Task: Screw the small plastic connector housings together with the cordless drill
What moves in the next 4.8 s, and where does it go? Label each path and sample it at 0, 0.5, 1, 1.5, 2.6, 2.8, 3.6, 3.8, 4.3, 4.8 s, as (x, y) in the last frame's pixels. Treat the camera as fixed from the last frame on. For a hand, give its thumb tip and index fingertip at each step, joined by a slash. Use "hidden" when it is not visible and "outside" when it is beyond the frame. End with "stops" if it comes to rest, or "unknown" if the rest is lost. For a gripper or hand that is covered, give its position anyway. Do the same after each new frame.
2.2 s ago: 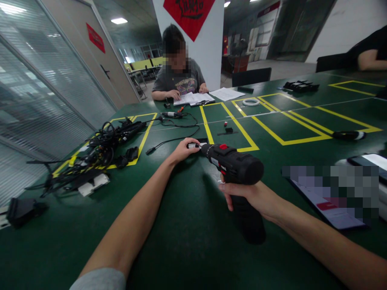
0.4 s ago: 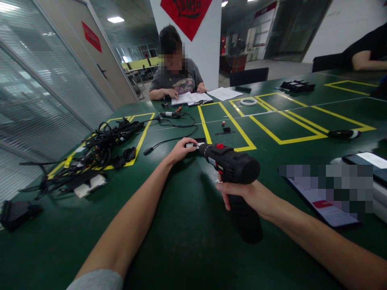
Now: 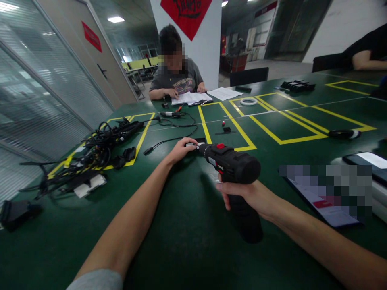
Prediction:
left hand: (195, 148)/(198, 145) (196, 148)/(198, 145) (196, 148)/(197, 144) (196, 148)/(195, 137) (197, 148)/(194, 138) (196, 148)/(194, 139) (197, 147)/(194, 139) (197, 148)/(194, 139) (198, 150)/(198, 142) (198, 149)/(198, 144)

